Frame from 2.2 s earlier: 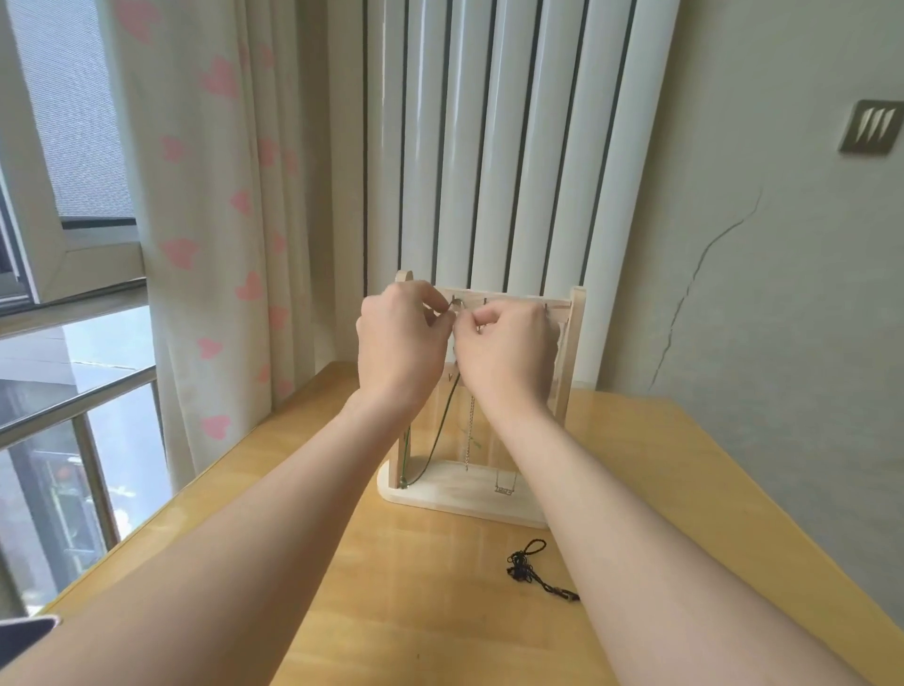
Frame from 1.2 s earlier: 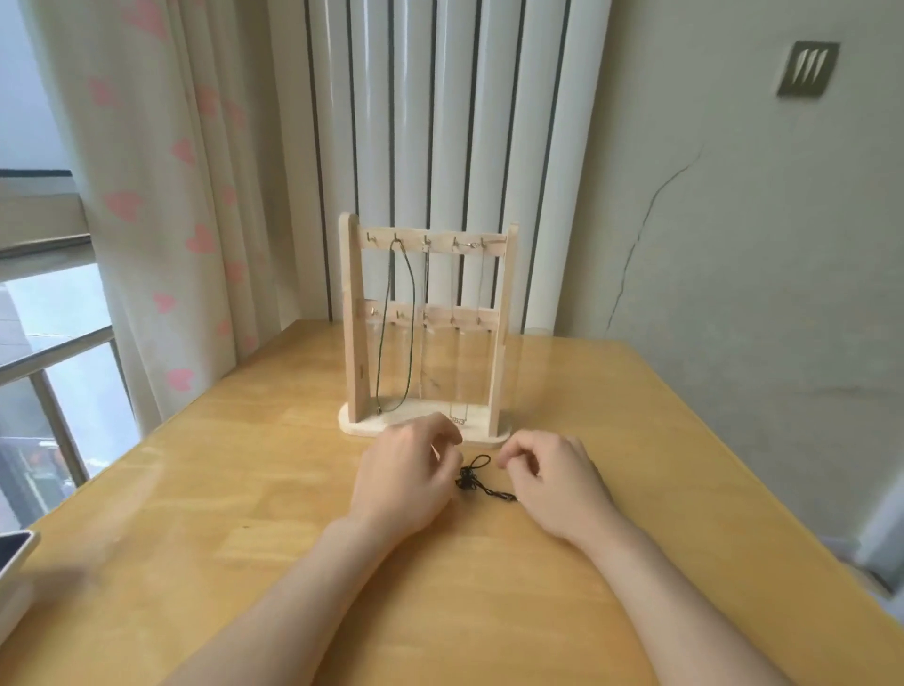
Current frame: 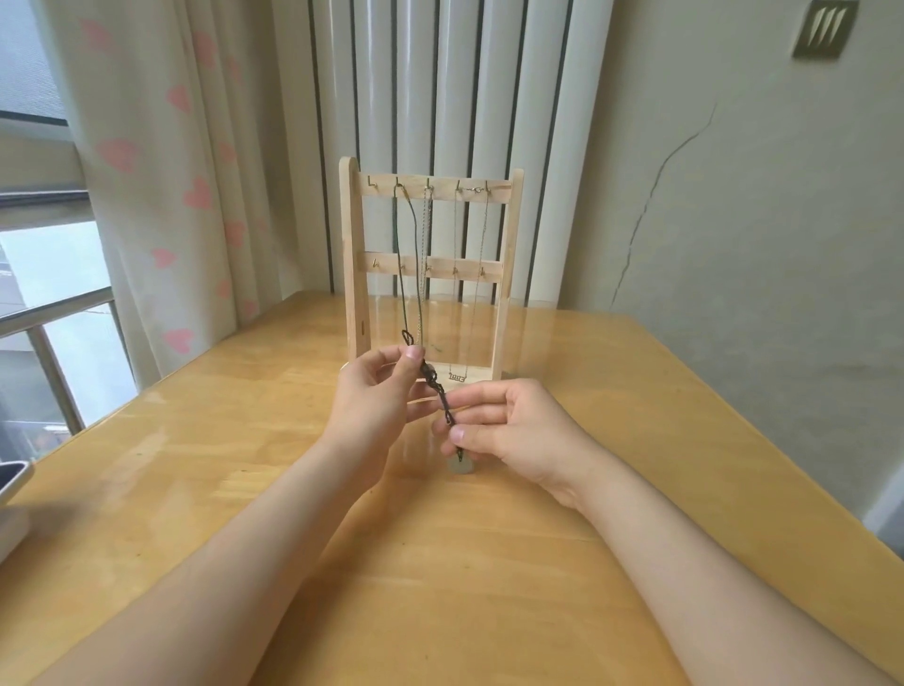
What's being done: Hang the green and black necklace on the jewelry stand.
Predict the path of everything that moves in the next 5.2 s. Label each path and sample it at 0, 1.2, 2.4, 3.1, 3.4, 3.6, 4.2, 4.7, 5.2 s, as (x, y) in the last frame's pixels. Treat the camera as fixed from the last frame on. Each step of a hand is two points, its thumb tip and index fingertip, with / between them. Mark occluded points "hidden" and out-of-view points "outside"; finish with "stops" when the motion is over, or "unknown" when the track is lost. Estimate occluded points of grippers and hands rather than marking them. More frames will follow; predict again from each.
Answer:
black cord necklace with pale jade pendant: (439, 393) (456, 399) (456, 403) (450, 393) (459, 405) (457, 408) (447, 404) (465, 413) (457, 396)
left hand: (416, 347)/(424, 360) (446, 406)/(442, 403) (451, 417)/(452, 395) (457, 394)/(466, 390) (455, 401)/(455, 410) (441, 378)/(447, 392) (451, 365)/(460, 386) (460, 380)/(465, 398) (448, 392)/(456, 394)
right hand: (455, 436)/(445, 409) (494, 395)/(480, 391) (463, 394)/(463, 403) (472, 391)/(469, 401) (464, 401)/(465, 413) (468, 396)/(467, 406) (461, 419)/(465, 434) (466, 397)/(468, 394) (474, 383)/(475, 387)

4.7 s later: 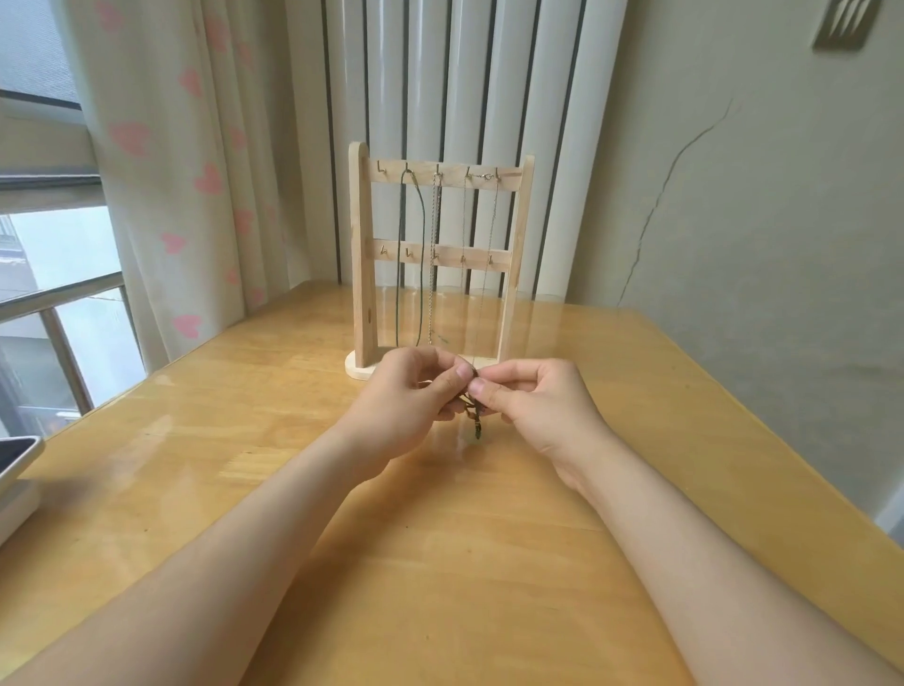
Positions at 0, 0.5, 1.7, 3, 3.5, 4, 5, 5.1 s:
black cord necklace with pale jade pendant: (470, 400) (463, 383) (464, 371) (460, 373) (459, 372) (468, 370) stops
left hand: (466, 366)/(471, 385) (454, 379)/(462, 381) (469, 388)/(465, 384) (462, 387)/(456, 385) (451, 387)/(452, 375) (455, 393)/(462, 374) (470, 385)/(454, 387) (464, 385)/(448, 387)
right hand: (472, 384)/(474, 381) (480, 370)/(481, 374) (491, 361)/(482, 373) (483, 393)/(472, 374) (475, 381)/(463, 394) (478, 377)/(468, 393) (469, 371)/(465, 401) (462, 376)/(464, 395)

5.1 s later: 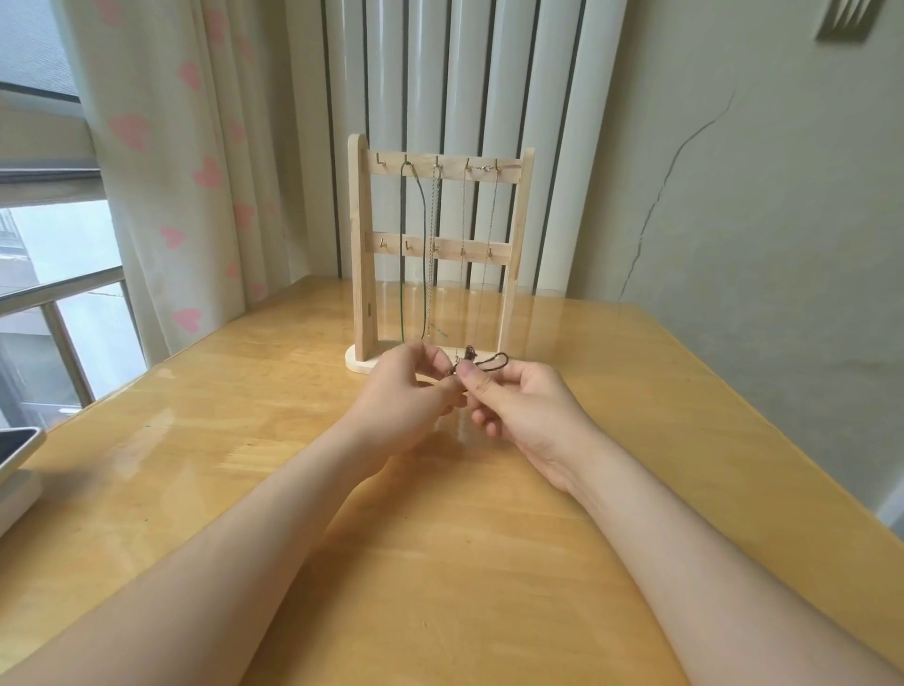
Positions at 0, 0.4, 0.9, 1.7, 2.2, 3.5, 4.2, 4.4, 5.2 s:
black cord necklace with pale jade pendant: (473, 364) (470, 351) (467, 368) (461, 370) (458, 377) (452, 386) (449, 398) (455, 397) (465, 403)
left hand: (463, 377)/(447, 379) (473, 371)/(470, 383) (440, 351)/(442, 353) (445, 359)/(451, 361) (454, 365)/(456, 377) (450, 367)/(455, 370) (446, 372)/(464, 390) (458, 379)/(463, 394) (461, 394)/(469, 375)
right hand: (461, 368)/(463, 388) (478, 364)/(477, 360) (479, 370)/(475, 366) (486, 344)/(476, 371) (478, 363)/(471, 358) (475, 381)/(468, 369) (481, 389)/(476, 365) (488, 392)/(483, 376) (476, 400)/(473, 389)

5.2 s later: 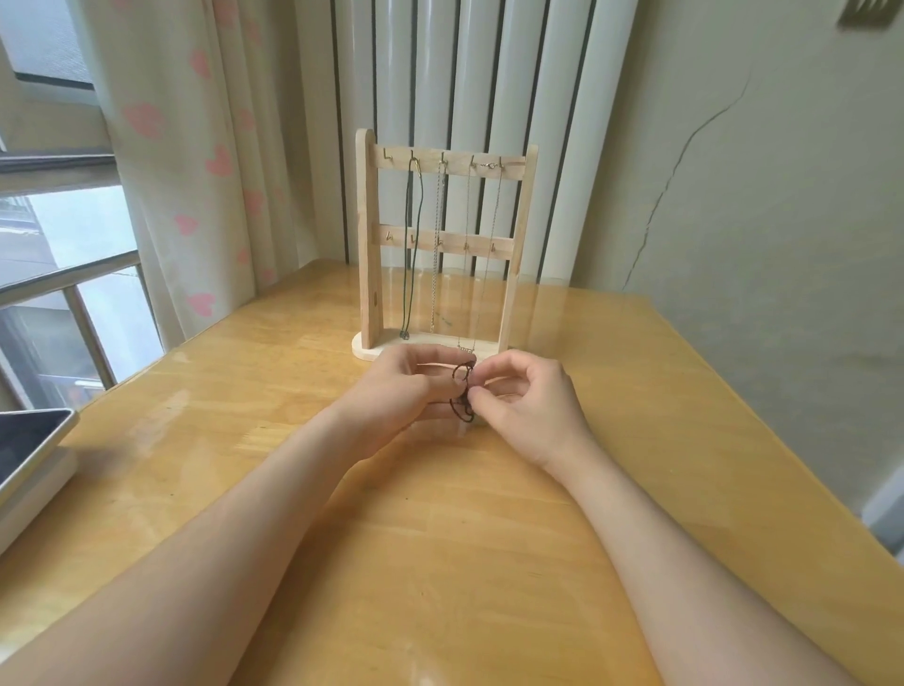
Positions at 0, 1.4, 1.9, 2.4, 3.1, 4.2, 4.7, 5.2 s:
black cord necklace with pale jade pendant: (465, 393) (472, 352) (468, 357) (460, 350) (451, 362) (461, 361) (466, 368) (466, 359)
left hand: (460, 385)/(469, 367) (464, 338)/(460, 339) (462, 333)/(468, 346) (434, 321)/(449, 326) (451, 322)/(457, 331) (462, 342)/(460, 347) (455, 343)/(461, 352) (431, 319)/(434, 302)
right hand: (475, 391)/(472, 380) (496, 336)/(494, 337) (478, 340)/(477, 358) (495, 339)/(487, 343) (470, 357)/(466, 355) (492, 343)/(485, 349) (508, 335)/(496, 341) (494, 346)/(516, 334)

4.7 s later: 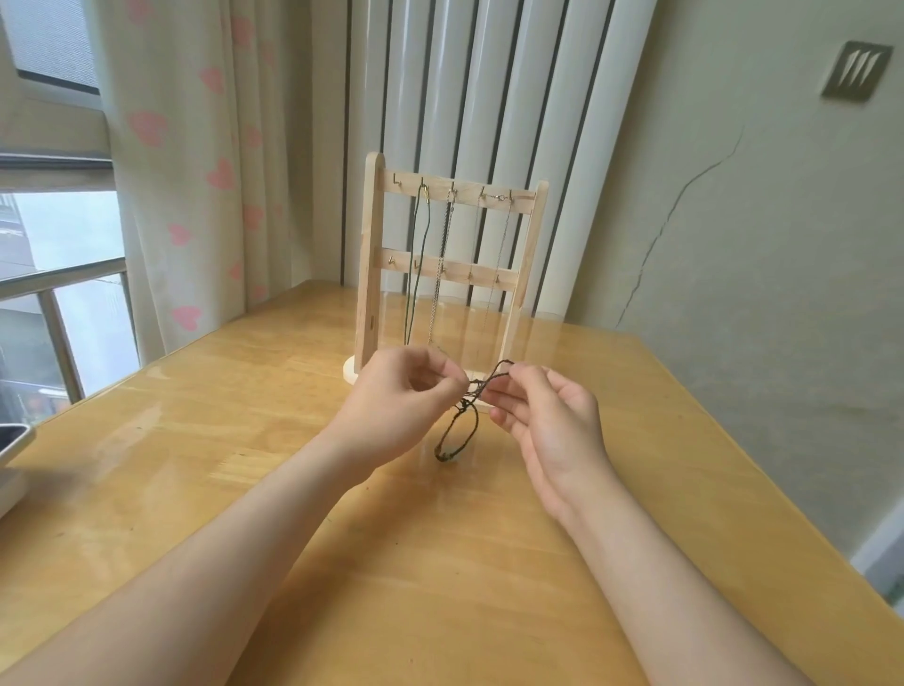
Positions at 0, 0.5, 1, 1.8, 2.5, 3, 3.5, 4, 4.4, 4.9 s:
black cord necklace with pale jade pendant: (466, 402) (467, 393) (462, 393) (459, 387) (465, 388) (462, 383) (459, 394) (455, 388) (455, 407) (458, 409)
left hand: (456, 375)/(462, 384) (433, 348)/(436, 331) (455, 405)/(458, 354) (448, 377)/(455, 348) (449, 381)/(466, 350) (456, 380)/(450, 349) (449, 376)/(452, 357) (427, 360)/(441, 351) (442, 378)/(458, 363) (443, 378)/(457, 365)
right hand: (512, 370)/(500, 375) (497, 380)/(522, 370) (485, 378)/(472, 376) (490, 383)/(476, 395) (508, 358)/(498, 368) (485, 390)/(484, 389) (476, 391)/(472, 406) (518, 380)/(509, 390) (490, 396)/(476, 381) (476, 391)/(467, 389)

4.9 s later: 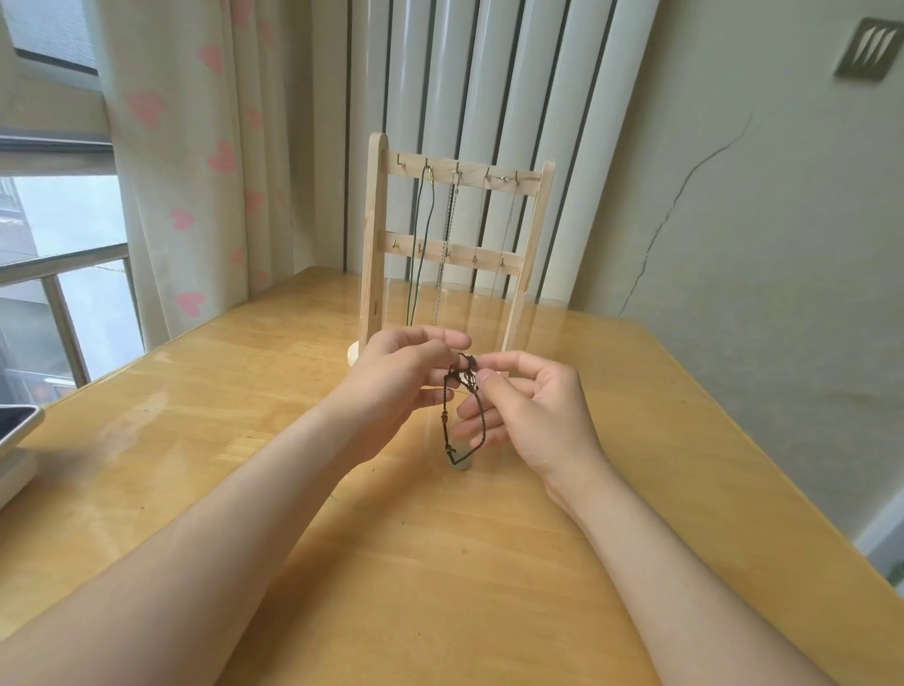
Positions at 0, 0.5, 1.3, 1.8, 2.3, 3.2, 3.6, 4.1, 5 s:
black cord necklace with pale jade pendant: (463, 392) (464, 387) (472, 379) (466, 391) (470, 396) (477, 392) (472, 393) (481, 394) (493, 397)
left hand: (448, 360)/(463, 348) (463, 359)/(463, 345) (471, 368)/(469, 375) (471, 376)/(469, 369) (471, 389)/(476, 358) (475, 370)/(469, 378) (473, 376)/(470, 379) (479, 384)/(468, 383) (478, 361)/(478, 373)
right hand: (481, 373)/(472, 371) (486, 370)/(480, 380) (522, 357)/(516, 371) (485, 367)/(477, 364) (486, 380)/(481, 379) (494, 370)/(493, 363) (488, 366)/(483, 379) (485, 370)/(482, 377) (493, 365)/(488, 371)

